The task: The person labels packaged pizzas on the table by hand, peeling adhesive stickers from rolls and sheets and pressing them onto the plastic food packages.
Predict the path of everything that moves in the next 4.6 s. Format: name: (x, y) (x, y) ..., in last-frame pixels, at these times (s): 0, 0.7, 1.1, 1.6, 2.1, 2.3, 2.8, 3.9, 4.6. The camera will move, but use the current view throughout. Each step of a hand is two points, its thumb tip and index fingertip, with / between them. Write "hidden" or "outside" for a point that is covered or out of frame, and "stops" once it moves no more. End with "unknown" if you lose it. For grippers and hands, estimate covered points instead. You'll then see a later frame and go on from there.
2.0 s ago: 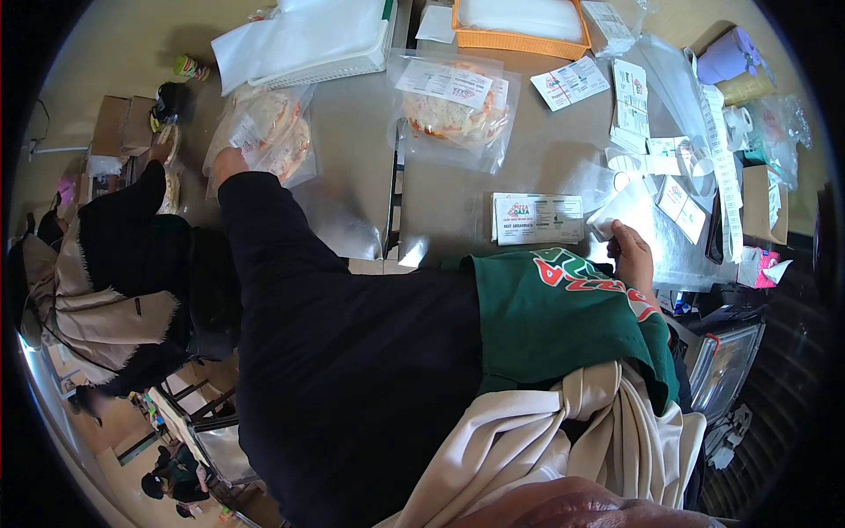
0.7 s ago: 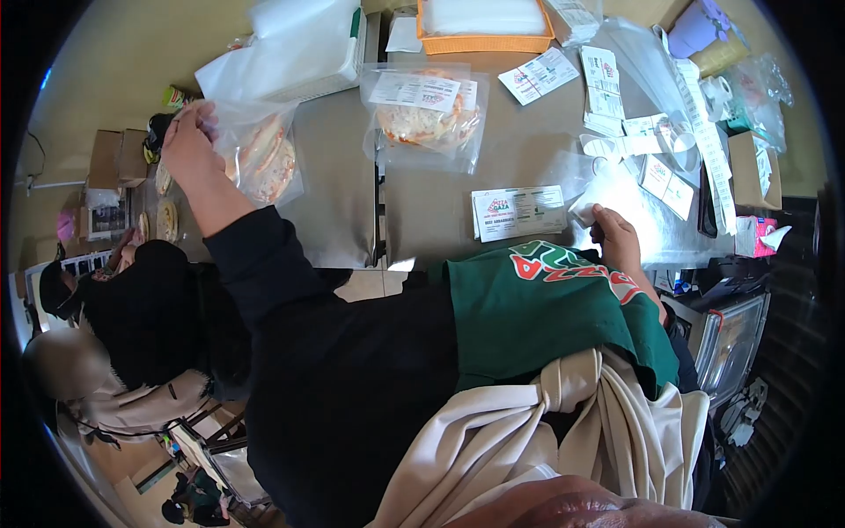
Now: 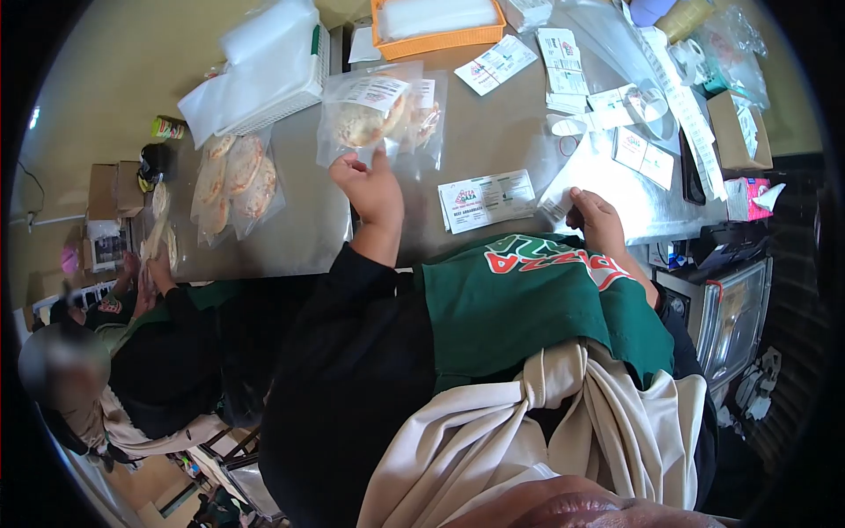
long white sticker strip: (578, 161) (564, 159) (559, 159) (560, 159) (574, 158) (574, 159) (576, 160) (573, 172) (558, 168)
printed paper label: (486, 199) (486, 199) (486, 199) (486, 199) (486, 199) (486, 199) (486, 199) (486, 199) (496, 185)
left hand: (379, 151)/(363, 152) (544, 218)/(545, 207) (541, 217)/(542, 208) (540, 218)/(543, 211) (512, 196)/(510, 189) (488, 200)/(483, 196) (496, 204)/(490, 204) (479, 204)/(472, 183) (473, 188)/(470, 182)
right hand: (574, 190)/(564, 204) (564, 193)/(560, 207) (560, 192)/(554, 206) (558, 195)/(552, 209) (570, 187)/(564, 202) (570, 186)/(563, 202) (571, 188)/(564, 204) (569, 187)/(562, 204) (552, 188)/(547, 198)

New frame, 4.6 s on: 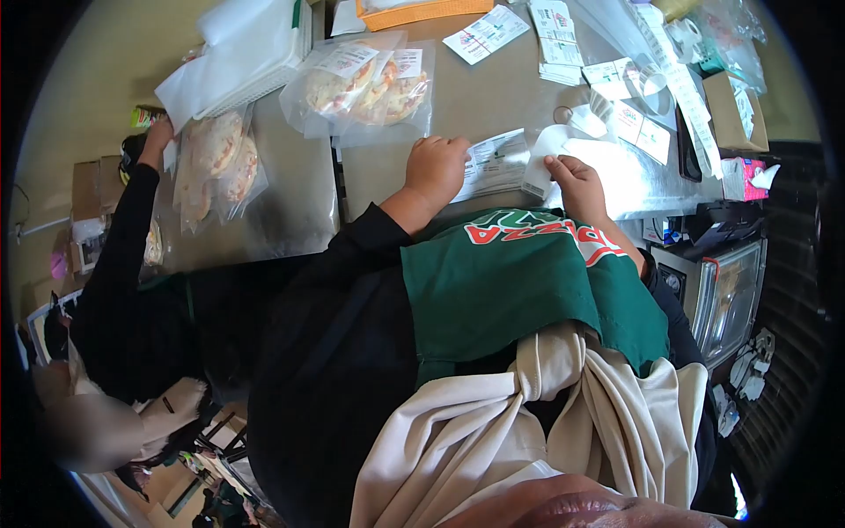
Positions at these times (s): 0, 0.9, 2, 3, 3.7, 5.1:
long white sticker strip: (554, 137) (531, 132) (542, 117) (549, 121) (556, 127) (537, 119)
pizza in clear bag: hidden (211, 154) (208, 155) (388, 59) (416, 57) (416, 57)
printed paper label: (491, 153) (227, 214) (202, 150) (399, 39) (419, 42) (419, 42)
left hand: (466, 159)/(463, 152) (244, 228)/(246, 227) (173, 151)/(179, 149) (351, 86)/(354, 85) (533, 209)/(531, 189) (490, 172)/(467, 161)
right hand: (549, 157)/(543, 168) (514, 168)/(527, 176) (515, 169)/(525, 176) (520, 172)/(528, 175) (549, 162)/(539, 177) (538, 176)/(532, 172)

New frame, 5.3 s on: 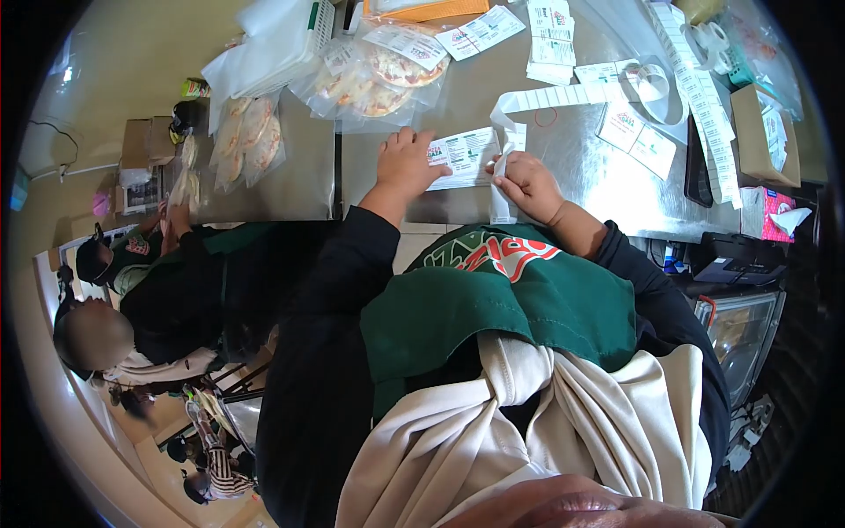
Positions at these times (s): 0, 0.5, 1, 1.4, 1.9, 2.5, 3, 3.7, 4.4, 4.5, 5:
pizza in clear bag: hidden hidden (247, 123) (247, 123) (247, 123) (247, 123) (247, 123) (241, 134) (353, 54) stops
printed paper label: (465, 156) (459, 155) (271, 167) (256, 166) (245, 159) (268, 162) (244, 138) (223, 130) (329, 46) (350, 50) (349, 51)
left hand: (442, 171)/(426, 144) (433, 147)/(428, 141) (276, 192)/(278, 188) (255, 188)/(260, 183) (253, 178)/(257, 175) (258, 186)/(261, 187) (239, 153)/(241, 157) (215, 133)/(217, 133) (294, 45)/(298, 53) (315, 57)/(321, 63) (408, 161)/(401, 145)
right hand: (499, 181)/(496, 175) (501, 187)/(496, 176) (498, 187)/(492, 181) (502, 170)/(494, 169) (499, 171)/(499, 160) (503, 171)/(502, 160) (500, 172)/(499, 161) (501, 172)/(497, 166) (503, 176)/(499, 167) (500, 176)/(497, 171) (503, 162)/(498, 169)

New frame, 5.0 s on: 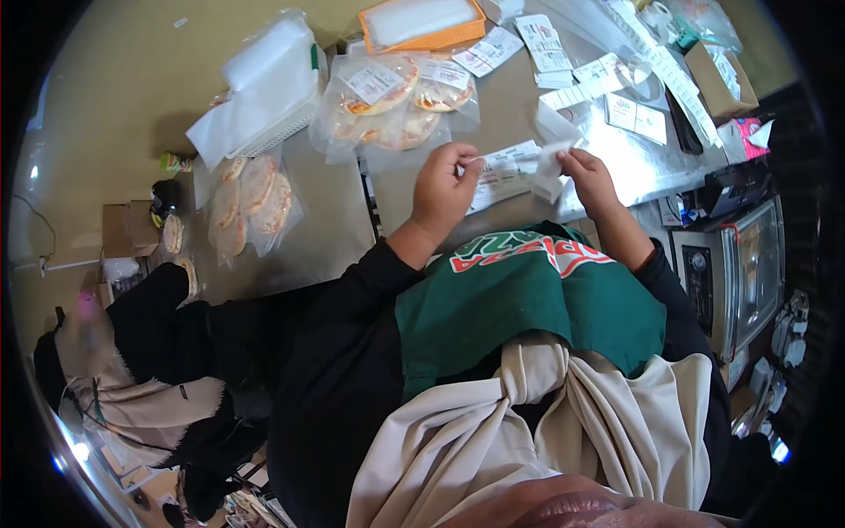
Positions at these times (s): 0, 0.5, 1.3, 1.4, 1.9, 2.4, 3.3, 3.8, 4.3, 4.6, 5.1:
long white sticker strip: (554, 123) (548, 127) (556, 126) (553, 125) (549, 122) (552, 122) (522, 128) (518, 131) (518, 129) (521, 132) (531, 124)
printed paper label: (504, 172) (504, 172) (504, 172) (504, 172) (504, 172) (502, 171) (487, 173) (451, 180) (475, 174) (480, 175) (459, 172)
left hand: (480, 166)/(469, 152) (524, 189)/(519, 176) (508, 181)/(502, 181) (507, 180)/(501, 182) (509, 181)/(487, 163) (489, 167)/(479, 156) (471, 174)/(463, 153) (414, 169)/(410, 161) (471, 187)/(461, 157) (467, 171)/(466, 144) (445, 157)/(442, 154)
right hand: (559, 153)/(552, 163) (540, 166)/(539, 185) (542, 195)/(555, 200) (541, 195)/(552, 198) (541, 192)/(549, 195) (537, 190)/(537, 181) (521, 197)/(531, 197) (521, 204)/(533, 205) stops

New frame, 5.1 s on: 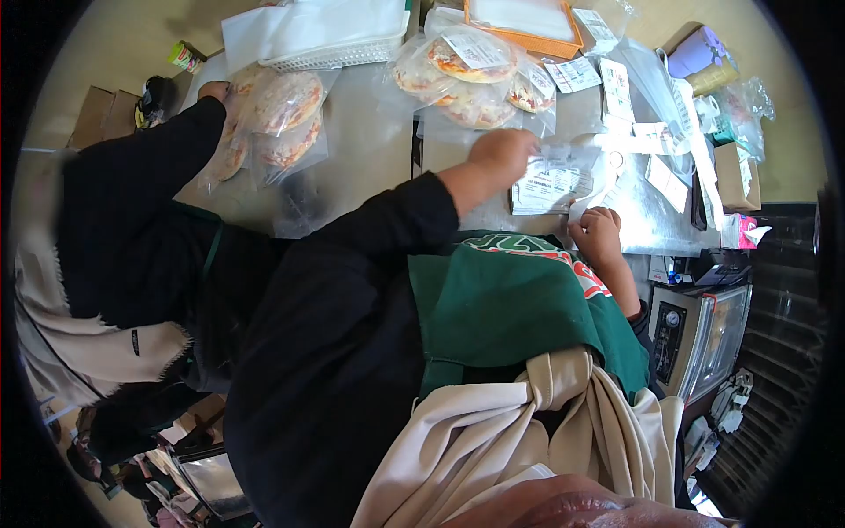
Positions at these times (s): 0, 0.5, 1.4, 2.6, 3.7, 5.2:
long white sticker strip: (607, 158) (588, 153) (583, 150) (613, 160) (642, 164) (635, 156)
pizza in clear bag: (284, 102) (284, 102) (284, 102) (490, 25) (580, 65) hidden
printed paper label: (549, 176) (316, 164) (283, 104) outside hidden hidden
left hand: (533, 155)/(527, 152) (294, 175)/(296, 180) (279, 112)/(279, 113) outside (639, 204)/(641, 190) (563, 193)/(559, 191)
right hand: (574, 226)/(580, 231) (572, 209)/(583, 216) (569, 207)/(578, 216) (576, 208)/(582, 216) (644, 178)/(638, 194) (620, 203)/(626, 207)

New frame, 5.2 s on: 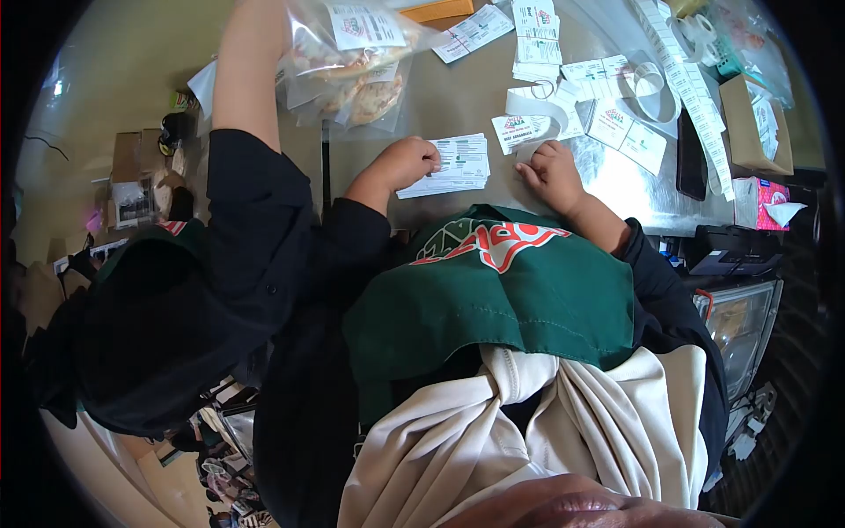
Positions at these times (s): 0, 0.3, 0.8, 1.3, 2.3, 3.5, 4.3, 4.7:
long white sticker strip: (539, 106) (538, 105) (537, 106) (545, 113) (563, 121) (596, 129) (575, 123) (563, 116)
printed paper label: (520, 131) (520, 131) (520, 131) (520, 131) (520, 131) (549, 130) (534, 129) (522, 131)
left hand: (437, 167)/(434, 166) (440, 168)/(440, 167) (441, 168)/(428, 158) (523, 183)/(524, 160) (542, 173)/(543, 167) (542, 135)/(523, 103) (526, 144)/(501, 104) (510, 121)/(503, 108)
right hand: (520, 168)/(537, 172) (523, 166)/(535, 169) (527, 164)/(536, 167) (554, 135)/(554, 158) (589, 138)/(579, 156) (663, 155)/(651, 168) (638, 151)/(625, 149) (626, 144)/(613, 149)

